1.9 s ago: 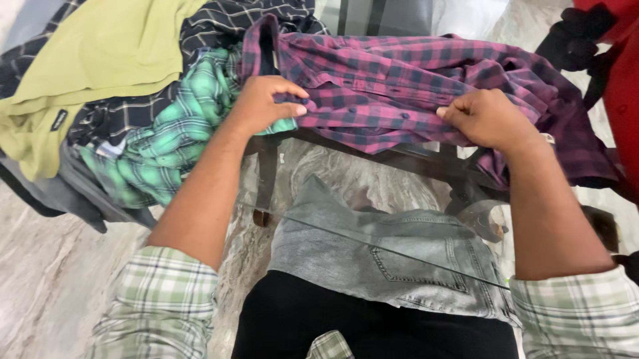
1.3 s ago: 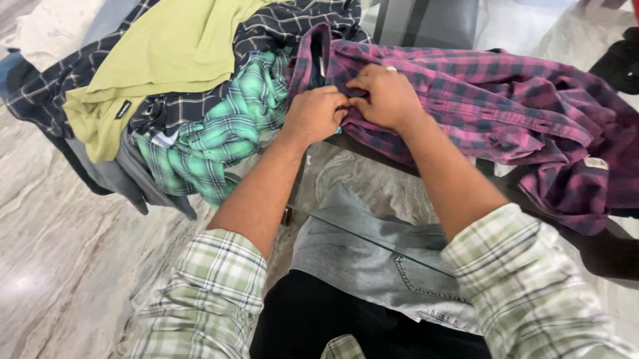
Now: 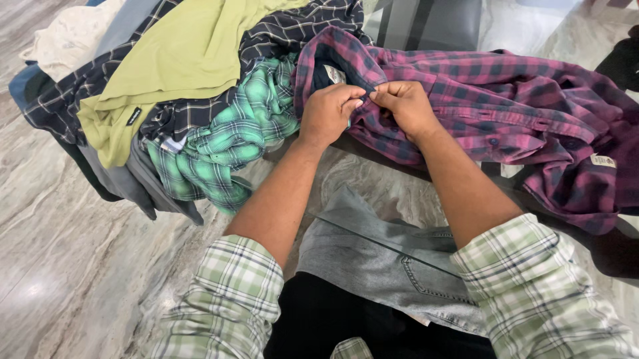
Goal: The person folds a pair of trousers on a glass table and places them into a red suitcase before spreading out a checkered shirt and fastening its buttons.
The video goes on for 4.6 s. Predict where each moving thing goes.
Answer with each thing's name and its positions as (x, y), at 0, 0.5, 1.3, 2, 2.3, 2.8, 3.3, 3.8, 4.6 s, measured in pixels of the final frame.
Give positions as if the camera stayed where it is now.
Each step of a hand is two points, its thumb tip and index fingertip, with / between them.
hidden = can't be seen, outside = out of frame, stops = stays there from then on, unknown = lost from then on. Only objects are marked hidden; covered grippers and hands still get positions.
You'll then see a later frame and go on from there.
right hand: (373, 95)/(373, 102) (371, 101)/(369, 99) (372, 109)/(366, 106) (370, 106)/(369, 101) (368, 103)/(367, 95) (369, 96)/(370, 90) (365, 102)/(367, 96) stops

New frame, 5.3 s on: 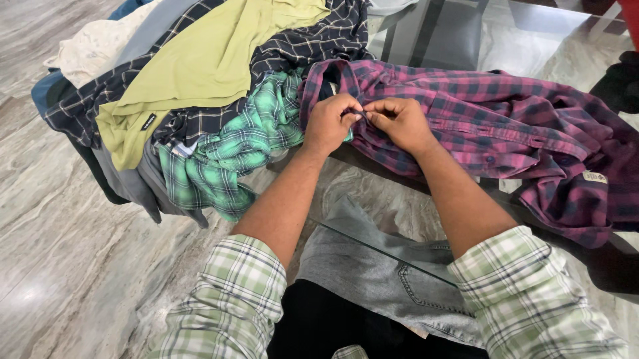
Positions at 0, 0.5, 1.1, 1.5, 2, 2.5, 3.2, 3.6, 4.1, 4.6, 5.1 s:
left hand: (360, 116)/(357, 107) (334, 107)/(335, 102) (379, 141)/(380, 132) (378, 144)/(384, 139) (380, 138)/(384, 130) (382, 135)/(375, 133) (380, 133)/(380, 131) (377, 128)/(378, 119) (374, 120)/(377, 113) (363, 119)/(376, 105) (400, 150)/(403, 144)
right hand: (371, 116)/(368, 109) (389, 130)/(387, 119) (402, 127)/(394, 118) (396, 129)/(393, 121) (400, 114)/(399, 115) (390, 124)/(390, 131) (387, 135)/(385, 128) (386, 133)/(385, 125) (381, 120)/(385, 116) (411, 126)/(407, 114) (417, 136)/(410, 118)

